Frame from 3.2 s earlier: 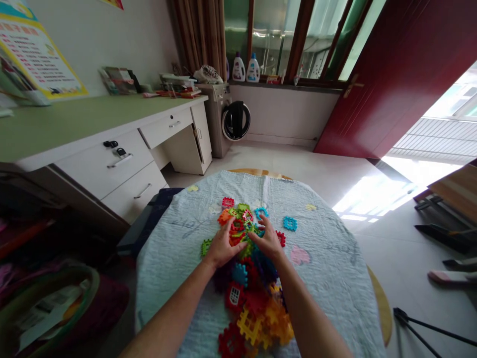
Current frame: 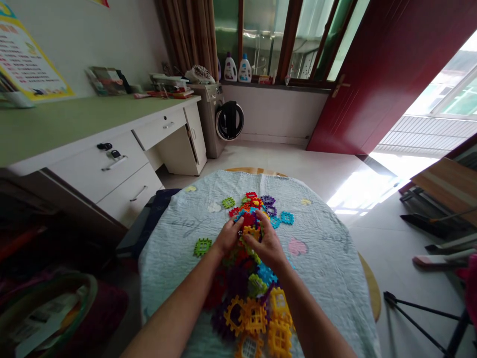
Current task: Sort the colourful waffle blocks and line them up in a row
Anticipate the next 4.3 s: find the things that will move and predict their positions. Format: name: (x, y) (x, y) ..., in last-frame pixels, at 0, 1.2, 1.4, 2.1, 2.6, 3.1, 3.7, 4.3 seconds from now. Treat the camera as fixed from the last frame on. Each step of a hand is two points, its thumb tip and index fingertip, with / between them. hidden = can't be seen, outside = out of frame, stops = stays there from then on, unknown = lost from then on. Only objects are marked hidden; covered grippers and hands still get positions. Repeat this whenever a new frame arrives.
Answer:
pile of colourful waffle blocks: (250, 273) (245, 261) (241, 264) (247, 275) (246, 282) (246, 279) (247, 268) (246, 261)
left hand: (243, 217)/(247, 218) (220, 255)/(216, 236) (221, 254)/(216, 235) (217, 253)/(212, 234) (242, 357)/(238, 280) (249, 336)/(240, 277) (271, 325)/(268, 279) (234, 315)/(230, 266)
right hand: (245, 236)/(249, 214) (239, 199)/(245, 191) (224, 212)/(228, 199) (278, 214)/(279, 210) (251, 241)/(251, 235) (274, 287)/(275, 252) (286, 277)/(281, 261) (282, 327)/(286, 278)

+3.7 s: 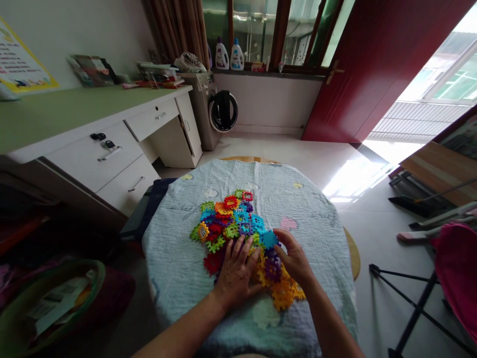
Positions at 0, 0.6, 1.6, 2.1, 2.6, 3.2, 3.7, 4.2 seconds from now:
pile of colourful waffle blocks: (242, 242) (241, 237) (241, 235) (241, 234) (240, 235) (243, 237) (243, 238) (241, 230)
left hand: (263, 286)/(261, 249) (231, 280)/(226, 240) (213, 234)/(206, 221) (213, 234)/(209, 225) (217, 239)/(213, 225) (241, 268)/(230, 232) (243, 262)/(235, 234) (230, 207)/(226, 202)
right hand: (276, 247)/(272, 234) (274, 288)/(277, 250) (275, 259)/(273, 244) (272, 256)/(274, 243) (273, 238)/(270, 228) (271, 240)/(281, 222) (265, 231)/(260, 220) (232, 253)/(223, 243)

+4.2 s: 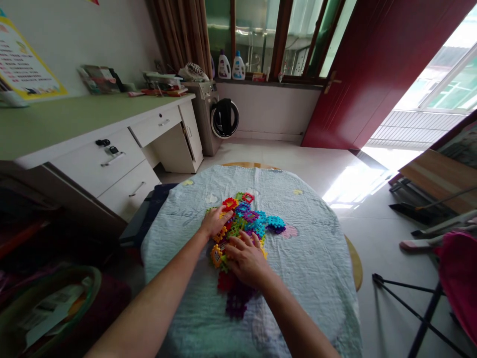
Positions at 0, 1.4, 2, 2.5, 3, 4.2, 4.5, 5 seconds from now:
pile of colourful waffle blocks: (241, 237) (242, 244) (242, 247) (246, 251) hidden (243, 255) stops
small yellow waffle block: hidden (283, 241) (283, 241) (283, 241) (283, 241) (291, 248) (295, 247) (292, 251)
left hand: (231, 213)/(227, 208) (210, 233)/(209, 229) (211, 234)/(208, 227) (252, 196)/(247, 191) unknown
right hand: (232, 261)/(223, 250) (249, 246)/(242, 243) (268, 246)/(264, 239) (283, 258)/(280, 251) (287, 255)/(284, 245) (296, 260)/(289, 248) (287, 266)/(280, 252) (291, 262)/(290, 251)

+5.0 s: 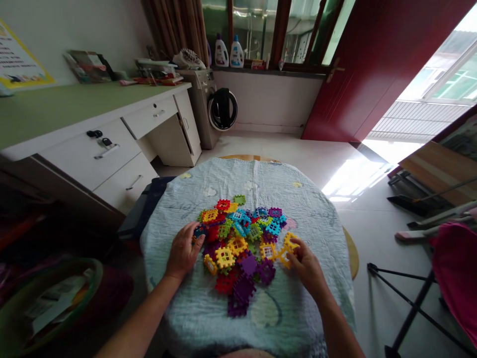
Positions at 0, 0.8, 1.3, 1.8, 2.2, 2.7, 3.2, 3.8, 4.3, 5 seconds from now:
small yellow waffle block: (291, 243) (293, 241) (292, 241) (306, 211) (300, 204) stops
left hand: (202, 236)/(201, 225) (200, 233)/(198, 227) (199, 234)/(197, 228) (199, 234)/(197, 227) (199, 234)/(197, 227) (199, 234)/(196, 228) (200, 235)/(197, 228) (200, 234)/(198, 227) (201, 232)/(198, 224) (251, 210)/(246, 200)
right hand: (289, 253)/(289, 242) (291, 246)/(294, 237) (290, 244)/(292, 236) (305, 218)/(304, 207) (300, 211)/(297, 201) (303, 210)/(299, 200) (303, 209)/(298, 199) (263, 213)/(262, 205) (270, 235)/(263, 235) (289, 233)/(288, 229)

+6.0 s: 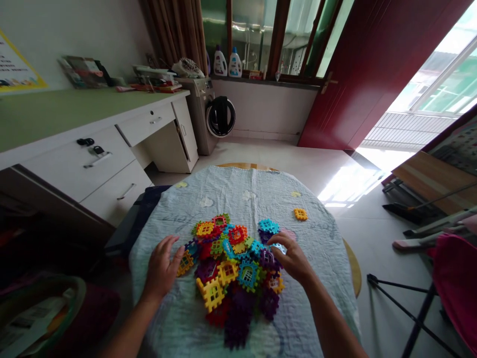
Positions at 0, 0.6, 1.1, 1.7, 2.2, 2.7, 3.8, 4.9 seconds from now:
small light blue waffle block: hidden hidden (263, 241) (282, 236) (288, 267) (287, 263) (298, 253) (286, 211)
right hand: (273, 248)/(266, 246) (261, 254)/(254, 237) (280, 251)/(275, 249) (279, 247)/(274, 229) (294, 279)/(276, 255) (295, 276)/(282, 257) (298, 262)/(295, 248) (286, 219)/(282, 208)

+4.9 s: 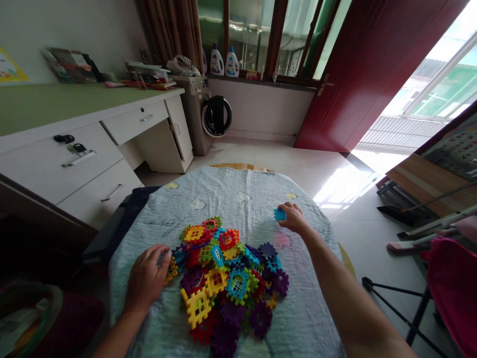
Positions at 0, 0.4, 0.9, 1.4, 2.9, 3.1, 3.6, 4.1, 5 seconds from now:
right hand: (280, 223)/(277, 211) (278, 222)/(274, 213) (298, 224)/(292, 211) (297, 223)/(292, 212) (298, 223)/(292, 213) (297, 223)/(292, 210) (283, 222)/(276, 211) (283, 222)/(275, 211) (276, 234)/(269, 219)

